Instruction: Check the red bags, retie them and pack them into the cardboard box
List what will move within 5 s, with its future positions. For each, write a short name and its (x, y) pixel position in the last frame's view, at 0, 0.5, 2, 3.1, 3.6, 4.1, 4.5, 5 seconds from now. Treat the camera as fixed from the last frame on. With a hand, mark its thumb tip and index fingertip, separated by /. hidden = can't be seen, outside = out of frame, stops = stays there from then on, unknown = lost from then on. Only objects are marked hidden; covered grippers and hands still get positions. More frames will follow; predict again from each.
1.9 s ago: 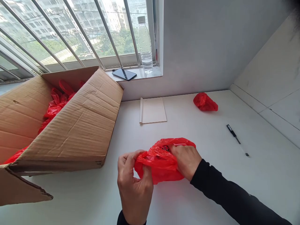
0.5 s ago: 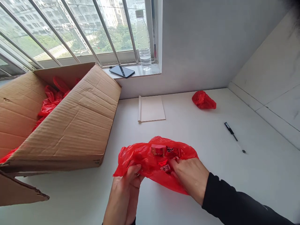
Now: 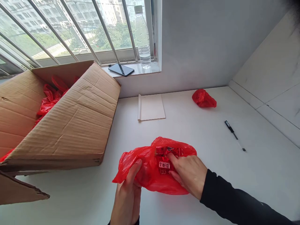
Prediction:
red plastic bag of snack packets: (157, 166) (157, 167) (160, 166) (163, 164) stops
left hand: (143, 162)/(141, 157) (146, 162)/(144, 157) (146, 158)/(145, 157) (147, 161)/(145, 156) (149, 160)/(149, 157) (149, 164)/(145, 155) (146, 165)/(145, 154) (149, 164)/(145, 151)
right hand: (175, 169)/(170, 160) (167, 176)/(167, 173) (177, 168)/(180, 166) (183, 150)/(186, 150) (187, 161)/(191, 165) (186, 164)/(184, 166) (183, 154)/(185, 159) (188, 166)/(181, 159)

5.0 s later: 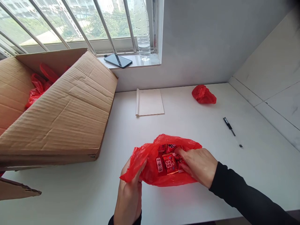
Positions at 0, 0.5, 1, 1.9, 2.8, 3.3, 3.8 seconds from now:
left hand: (146, 160)/(143, 147) (146, 162)/(140, 149) (143, 160)/(142, 160) (144, 160)/(142, 153) (142, 159)/(142, 157) (144, 158)/(143, 154) (144, 158)/(144, 152)
right hand: (186, 161)/(179, 155) (186, 164)/(180, 157) (177, 172)/(168, 172) (185, 158)/(179, 155) (181, 167)/(175, 170) (187, 166)/(182, 169) (185, 169)/(174, 152)

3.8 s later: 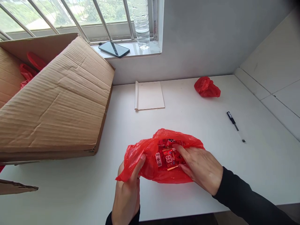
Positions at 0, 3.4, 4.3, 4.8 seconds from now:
red plastic bag of snack packets: (160, 157) (148, 198) (162, 188) (171, 187)
left hand: (142, 154)/(142, 148) (146, 174)/(153, 179) (164, 182)/(164, 176) (156, 175)/(167, 162)
right hand: (185, 164)/(174, 147) (164, 203)/(154, 205) (167, 167)/(153, 161) (168, 154)/(164, 159)

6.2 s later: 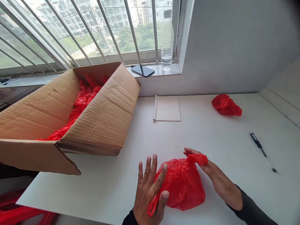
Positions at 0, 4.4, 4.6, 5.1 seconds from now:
left hand: (164, 190)/(166, 165) (109, 101)/(114, 89) (97, 87)/(101, 71) (149, 165)/(161, 141)
right hand: (201, 159)/(188, 150) (173, 137)/(173, 140) (172, 135)/(171, 137) (175, 142)/(174, 141)

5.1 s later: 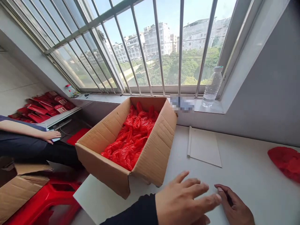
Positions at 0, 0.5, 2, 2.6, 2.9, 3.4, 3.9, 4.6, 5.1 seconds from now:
white notepad: (204, 146) (204, 146) (209, 180) (219, 203) (221, 202) (216, 193) stops
black and clear pen: hidden hidden outside (252, 198) (251, 195) (242, 205) (247, 198) (224, 169) (218, 167)
black pen cap: hidden hidden outside (248, 186) (245, 183) (224, 196) (217, 195) (208, 194) (206, 191)
left hand: outside/(224, 202) (208, 180)/(208, 166) (197, 190)/(191, 173) (202, 191)/(194, 172) (201, 190)/(195, 170) (218, 206)/(219, 208) (220, 213)/outside (202, 202)/(206, 208) (200, 203)/(207, 206)
right hand: (219, 190)/(216, 187) (218, 191)/(216, 188) outside (252, 202)/(248, 202) (250, 201)/(246, 200) (240, 207)/(232, 211) (240, 195)/(235, 210) (209, 170)/(207, 172) (206, 170)/(205, 171)

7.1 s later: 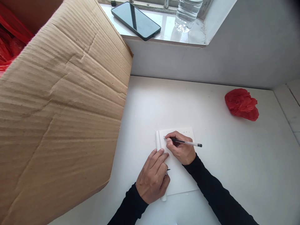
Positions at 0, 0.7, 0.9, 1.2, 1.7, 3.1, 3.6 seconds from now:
black and clear pen: (184, 142) (185, 141) (185, 142) (185, 142) (194, 142) (192, 173) (193, 173)
black pen cap: (168, 169) (169, 170) (169, 170) (168, 170) (167, 170) (172, 185) (176, 186)
left hand: (162, 173)/(168, 174) (162, 172)/(168, 174) (161, 173)/(168, 174) (162, 172)/(168, 173) (164, 177)/(169, 175) (174, 186)/(180, 189) (178, 189)/(185, 190)
right hand: (169, 140)/(166, 140) (170, 139)/(167, 140) (170, 140)/(167, 140) (171, 140)/(167, 141) (178, 137)/(174, 136) (192, 175)/(178, 178) (189, 175)/(171, 175)

